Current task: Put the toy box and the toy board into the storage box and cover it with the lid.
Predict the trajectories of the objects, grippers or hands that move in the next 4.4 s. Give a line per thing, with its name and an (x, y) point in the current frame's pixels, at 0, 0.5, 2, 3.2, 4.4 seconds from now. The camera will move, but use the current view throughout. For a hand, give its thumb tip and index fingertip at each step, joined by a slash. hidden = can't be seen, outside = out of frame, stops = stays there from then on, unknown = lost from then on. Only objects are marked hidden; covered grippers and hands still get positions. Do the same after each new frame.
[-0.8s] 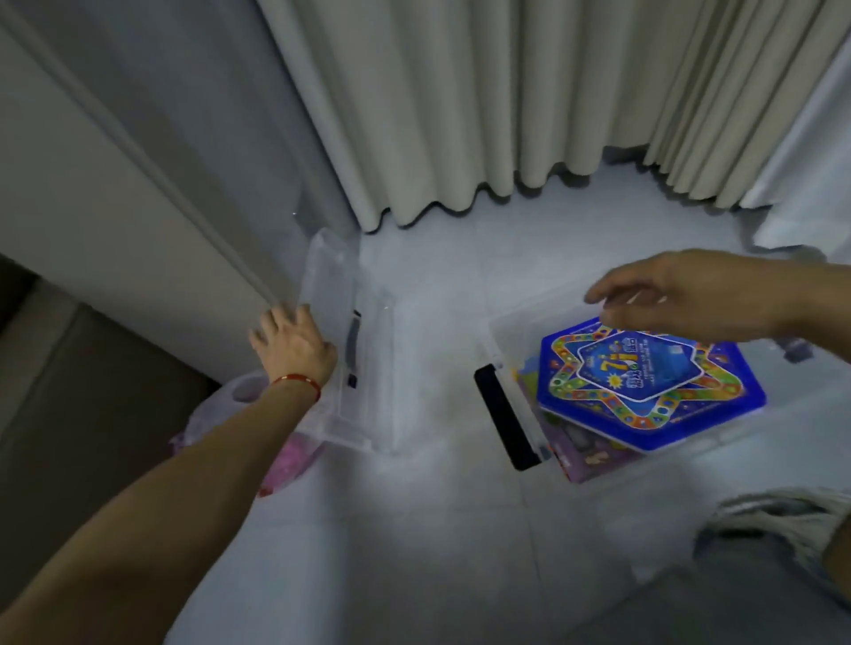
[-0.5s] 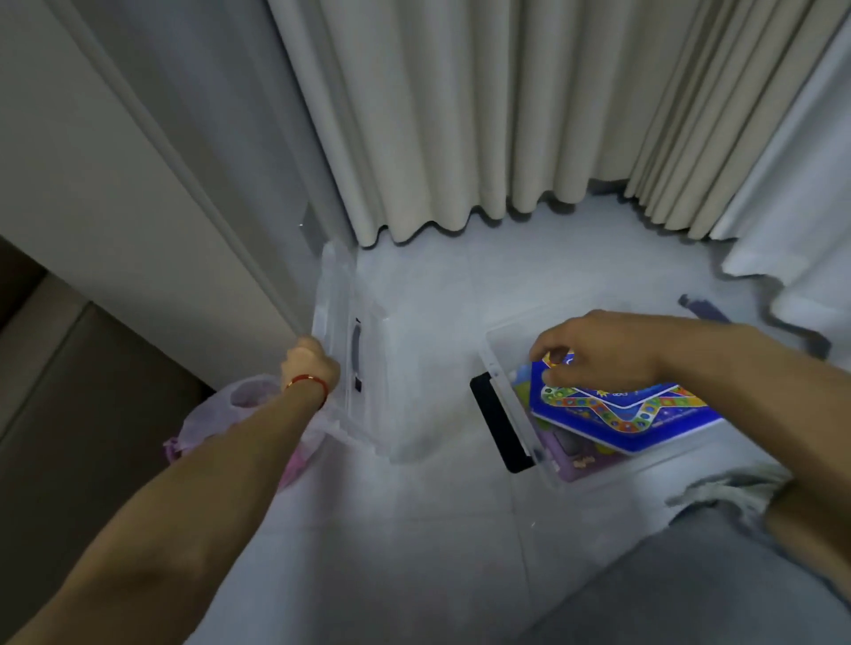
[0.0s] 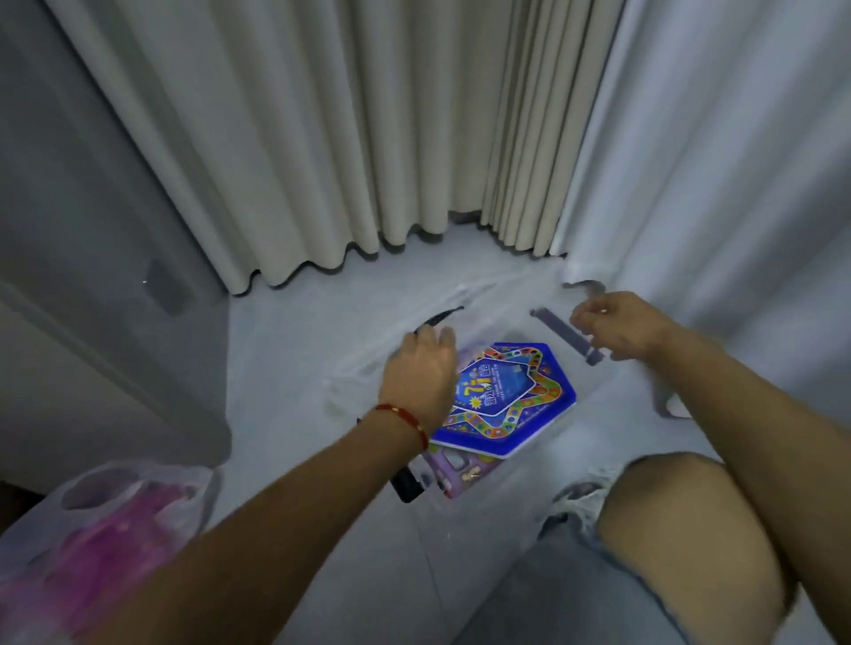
clear plastic lid with black handle: (445, 332) (485, 370) (522, 388) (391, 257) (249, 285)
clear storage box with black latches: (492, 419) (492, 419) (522, 405) (397, 281) (260, 306)
left hand: (448, 377)/(445, 338) (537, 452)/(525, 384) (436, 378)/(421, 343) (299, 301)/(302, 309) (266, 327)/(264, 336)
right hand: (570, 315)/(572, 328) (590, 351)/(605, 334) (610, 398)/(628, 402) (508, 229)/(502, 208) (302, 289)/(312, 268)

